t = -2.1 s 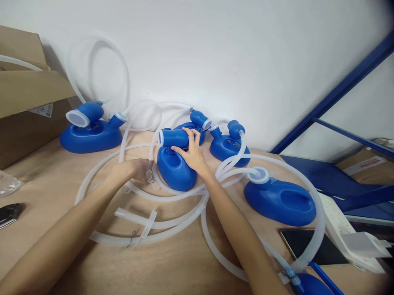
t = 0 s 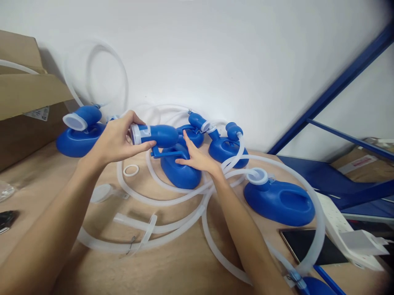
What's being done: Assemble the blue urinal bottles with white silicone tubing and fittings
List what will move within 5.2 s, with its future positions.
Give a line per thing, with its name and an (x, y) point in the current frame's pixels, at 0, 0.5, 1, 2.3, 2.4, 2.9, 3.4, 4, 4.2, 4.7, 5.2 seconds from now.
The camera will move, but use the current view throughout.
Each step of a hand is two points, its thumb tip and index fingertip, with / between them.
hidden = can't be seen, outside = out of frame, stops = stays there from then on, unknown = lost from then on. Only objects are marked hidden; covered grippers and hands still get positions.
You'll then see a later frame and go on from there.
blue funnel cup with hook: (160, 136) (166, 151) (172, 155) (176, 141) (176, 142) (173, 144) (173, 145) (175, 150) (175, 152) (177, 154) (179, 154)
translucent cap with strap: (136, 134) (138, 149) (140, 153) (154, 146) (156, 147) (163, 145) (168, 145) (173, 148) (173, 148) (174, 152) (176, 153)
left hand: (158, 144)/(145, 130) (153, 121)/(156, 130) (166, 156)/(166, 106) (166, 142)/(161, 147) (165, 142)/(161, 147) (165, 143)/(166, 137) (165, 142)/(169, 138) (165, 147)/(168, 151) (169, 146)/(164, 156) (169, 150)/(162, 161) (169, 151)/(182, 144)
right hand: (174, 162)/(181, 128) (160, 166)/(165, 136) (171, 159)/(165, 144) (171, 143)/(170, 131) (172, 142)/(170, 135) (175, 141)/(171, 140) (173, 144)/(171, 143) (176, 143)/(174, 145) (172, 146)/(172, 144) (175, 150)/(173, 149) (176, 150)/(173, 148)

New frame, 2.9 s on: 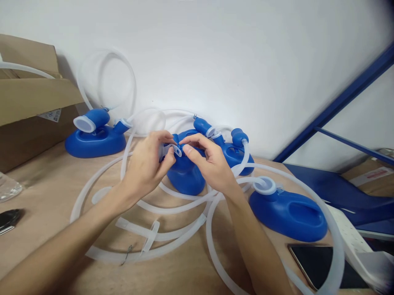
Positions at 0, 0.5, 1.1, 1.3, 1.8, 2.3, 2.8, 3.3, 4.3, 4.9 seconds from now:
blue funnel cup with hook: (179, 149) (179, 150) (180, 156) (180, 157) (182, 160) (185, 160) (187, 159) (186, 156) (189, 157) (184, 160)
translucent cap with strap: (169, 150) (174, 150) (178, 153) (179, 154) (180, 157) (181, 158) (183, 160) (183, 157) (184, 160) (172, 170)
left hand: (171, 148)/(173, 142) (171, 147)/(176, 144) (172, 152)/(174, 157) (175, 152)/(171, 162) (176, 156)/(168, 167) (176, 157)/(189, 150) (176, 160)/(190, 154) (183, 159)/(185, 155) (182, 161)/(176, 169) (162, 168)/(169, 149)
right hand: (182, 147)/(178, 146) (179, 150)/(178, 148) (182, 149)/(180, 151) (179, 152)/(179, 149) (181, 155)/(180, 154) (183, 156)/(180, 154) (184, 159)/(181, 157) (188, 154)/(187, 153) (189, 159)/(188, 158) (187, 159)/(187, 159)

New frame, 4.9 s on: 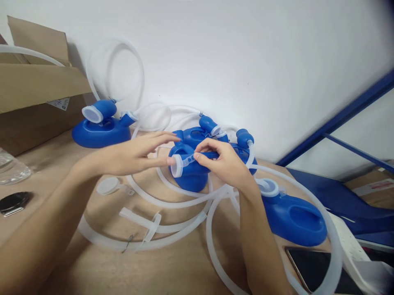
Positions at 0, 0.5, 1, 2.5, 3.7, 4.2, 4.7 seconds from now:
blue urinal bottle: (191, 176) (191, 176) (183, 164) (182, 166) (181, 163) stops
blue funnel cup with hook: (190, 157) (185, 196) (163, 189) stops
translucent cap with strap: (177, 166) (168, 194) (147, 187) stops
white sealing ring: hidden (143, 166) (153, 137) (157, 141) hidden hidden hidden
white corrugated tube with cap fitting: (160, 243) (160, 243) (160, 243) (160, 243) (176, 191) (130, 170) (151, 164)
left hand: (168, 163)/(175, 144) (142, 172)/(146, 166) (157, 141)/(155, 136) (161, 145)/(159, 128) (178, 140)/(183, 148) unknown
right hand: (193, 155)/(193, 156) (184, 189)/(179, 173) (179, 162)/(183, 143) (186, 159)/(179, 142) (182, 147)/(190, 135) (176, 225)/(175, 203) (193, 174)/(194, 174)

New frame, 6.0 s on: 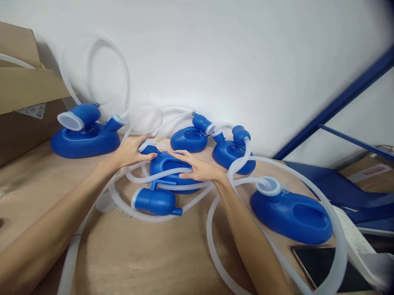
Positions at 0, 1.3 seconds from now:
left hand: (158, 154)/(155, 137) (161, 153)/(165, 147)

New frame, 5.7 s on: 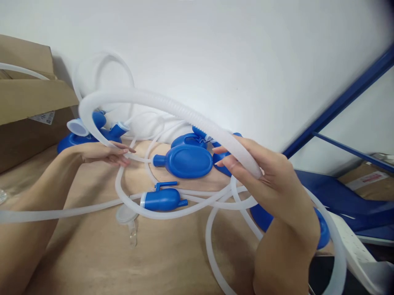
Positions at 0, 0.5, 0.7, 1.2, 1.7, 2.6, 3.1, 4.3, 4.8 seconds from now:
blue urinal bottle: (188, 161) (199, 164) (193, 160) (166, 171) (167, 158) (169, 178) (169, 178) (183, 162) (184, 164)
blue funnel cup with hook: (163, 199) (163, 199) (163, 199) (163, 199) (163, 199) (163, 199) (163, 199) (163, 199) (191, 239)
translucent cap with strap: (143, 200) (143, 200) (143, 200) (143, 200) (143, 200) (143, 200) (143, 200) (143, 200) (179, 260)
white corrugated tube with cap fitting: (172, 107) (153, 167) (178, 116) (157, 146) (146, 174) (146, 146) (140, 161) (161, 198) (200, 170)
left hand: (132, 152)/(133, 151) (131, 125)/(130, 125) (123, 114)/(122, 111) (84, 87)/(91, 93) (72, 88)/(97, 98) (105, 118)/(126, 121) (131, 133)/(126, 158) (164, 170)/(163, 165) (203, 218)/(192, 202)
right hand: (223, 164)/(214, 138) (237, 158)/(235, 136) (280, 141)/(303, 108) (257, 132)/(264, 153) (235, 148)/(258, 104) (214, 157)/(231, 108) (216, 157)/(213, 143) (190, 190)/(185, 188) (217, 162)/(208, 161)

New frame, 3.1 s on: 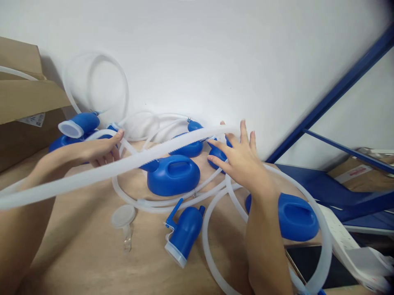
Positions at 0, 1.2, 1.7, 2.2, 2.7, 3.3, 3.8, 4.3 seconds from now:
blue urinal bottle: (173, 175) (179, 162) stops
blue funnel cup with hook: (185, 233) (185, 233) (186, 234) (180, 217) (149, 154) (147, 155) (150, 150) (155, 148)
translucent cap with strap: (175, 255) (175, 255) (174, 253) (159, 239) hidden hidden hidden hidden
white corrugated tube with cap fitting: (135, 161) (158, 198) (196, 169) (193, 156) (157, 290) (155, 288) (155, 288) (195, 294)
left hand: (126, 134)/(121, 159) (160, 170)/(159, 165) (199, 216)/(188, 201) (179, 230)/(191, 201) (152, 166)/(160, 142) (146, 166)/(160, 145) (150, 154)/(166, 146) (152, 156)/(172, 147)
right hand: (210, 156)/(208, 142) (186, 189)/(181, 187) (212, 161)/(204, 160) (217, 163)/(207, 157) (226, 159)/(215, 154) (226, 163)/(213, 157) (224, 156)/(219, 151) (216, 156)/(213, 151)

